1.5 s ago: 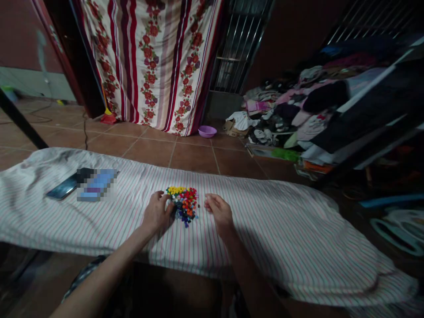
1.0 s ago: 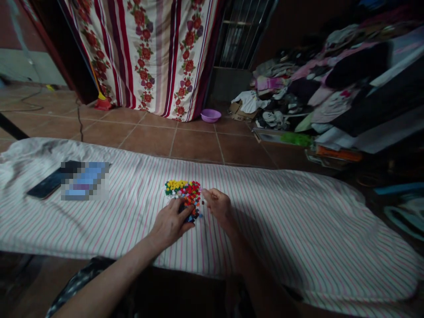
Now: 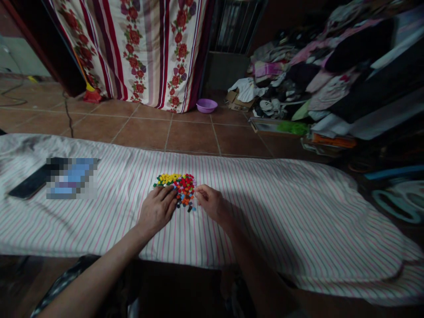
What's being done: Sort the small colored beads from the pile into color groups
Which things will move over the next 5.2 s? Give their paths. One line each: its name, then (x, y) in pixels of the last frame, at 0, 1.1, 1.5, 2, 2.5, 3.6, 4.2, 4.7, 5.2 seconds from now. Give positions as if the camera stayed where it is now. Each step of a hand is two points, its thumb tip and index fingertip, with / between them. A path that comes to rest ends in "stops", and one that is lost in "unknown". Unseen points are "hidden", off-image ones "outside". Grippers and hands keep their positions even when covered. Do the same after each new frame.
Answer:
left hand: (176, 200)/(179, 192) (180, 211)/(185, 199) (168, 205)/(172, 191) (171, 192)/(173, 180) (188, 200)/(188, 186) (159, 196)/(161, 181) (175, 186)/(173, 173) (193, 196)/(190, 179) (180, 202)/(183, 190)
right hand: (197, 193)/(194, 195) (198, 191)/(192, 189) (196, 189)/(190, 188) (194, 188)/(187, 186) (197, 186)/(190, 183) (196, 187)/(191, 185) (204, 186)/(195, 177) (200, 189)/(189, 183) (196, 191)/(188, 185)

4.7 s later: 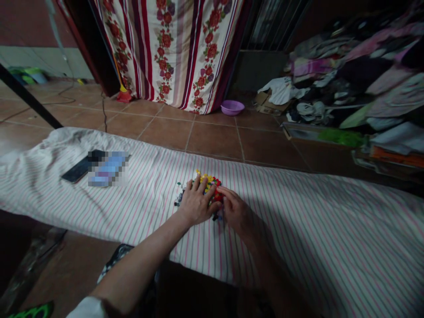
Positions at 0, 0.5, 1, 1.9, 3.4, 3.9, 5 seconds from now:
left hand: (219, 204)/(216, 186) (205, 208)/(208, 196) (191, 218)/(194, 199) (197, 207)/(199, 190) (199, 194)/(199, 180) (212, 194)/(214, 182) (192, 201)/(193, 186)
right hand: (226, 198)/(215, 189) (223, 199)/(213, 191) (220, 208)/(216, 197) (211, 206)/(204, 196) (216, 194)/(209, 178) (224, 191)/(216, 182) (226, 192)/(219, 184)

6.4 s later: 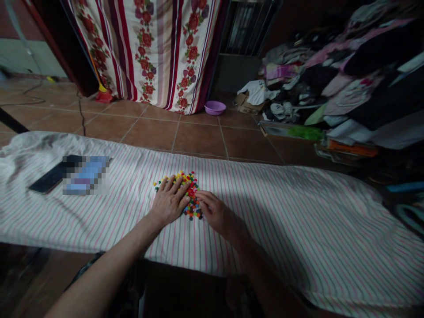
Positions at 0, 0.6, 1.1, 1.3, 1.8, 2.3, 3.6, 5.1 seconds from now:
left hand: (187, 198)/(189, 184) (187, 219)/(191, 201) (183, 197)/(183, 182) (190, 196)/(188, 181) (206, 215)/(207, 196) (189, 216)/(193, 198) (202, 197)/(201, 183) (164, 188)/(164, 175)
right hand: (202, 202)/(192, 196) (216, 201)/(207, 197) (217, 202)/(208, 198) (215, 201)/(207, 197) (214, 199)/(205, 195) (211, 197)/(202, 191) (212, 193)/(203, 184) (209, 192)/(200, 186)

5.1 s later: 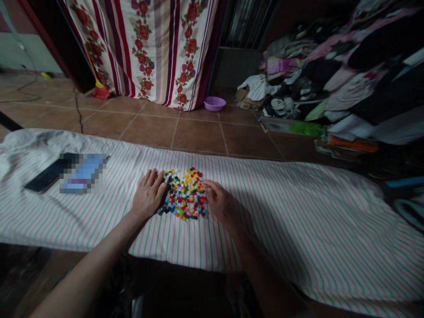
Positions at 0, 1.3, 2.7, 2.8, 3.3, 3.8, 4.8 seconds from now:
left hand: (163, 186)/(163, 173) (190, 176)/(191, 171) (174, 185)/(177, 176) (175, 186)/(179, 177) (184, 184)/(185, 175) (197, 215)/(200, 198) (202, 211)/(206, 194)
right hand: (210, 190)/(201, 183) (209, 186)/(200, 175) (206, 191)/(196, 180) (205, 191)/(195, 181) (205, 188)/(196, 175) (213, 188)/(208, 180) (215, 186)/(209, 182)

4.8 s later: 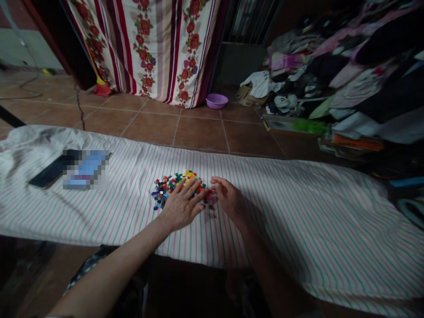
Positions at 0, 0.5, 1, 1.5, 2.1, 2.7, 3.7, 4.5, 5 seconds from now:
small dark green bead: hidden hidden hidden hidden (206, 185) (204, 182) (227, 171) stops
left hand: (203, 208)/(208, 191) (192, 237)/(202, 217) (191, 215)/(193, 198) (208, 217)/(212, 199) (200, 208)/(203, 198) stops
right hand: (217, 183)/(211, 179) (218, 198)/(215, 196) (214, 193)/(210, 189) (220, 181)/(218, 189) (210, 188)/(204, 187) (206, 186)/(201, 185) (228, 174)/(225, 170) stops

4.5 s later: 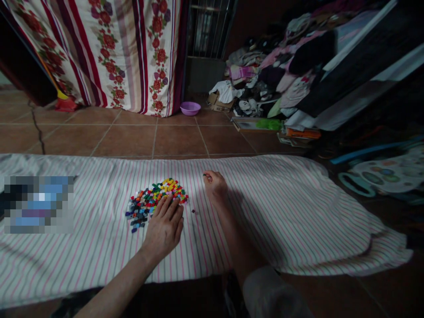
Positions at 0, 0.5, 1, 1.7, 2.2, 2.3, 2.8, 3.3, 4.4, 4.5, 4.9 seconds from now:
right hand: (206, 177)/(203, 174) (206, 177)/(205, 175) (207, 178)/(205, 176) (203, 173)/(200, 171) (200, 175)/(198, 173) (199, 174)/(198, 173) (204, 171)/(201, 171) (150, 261)/(150, 233) (182, 197)/(181, 194) stops

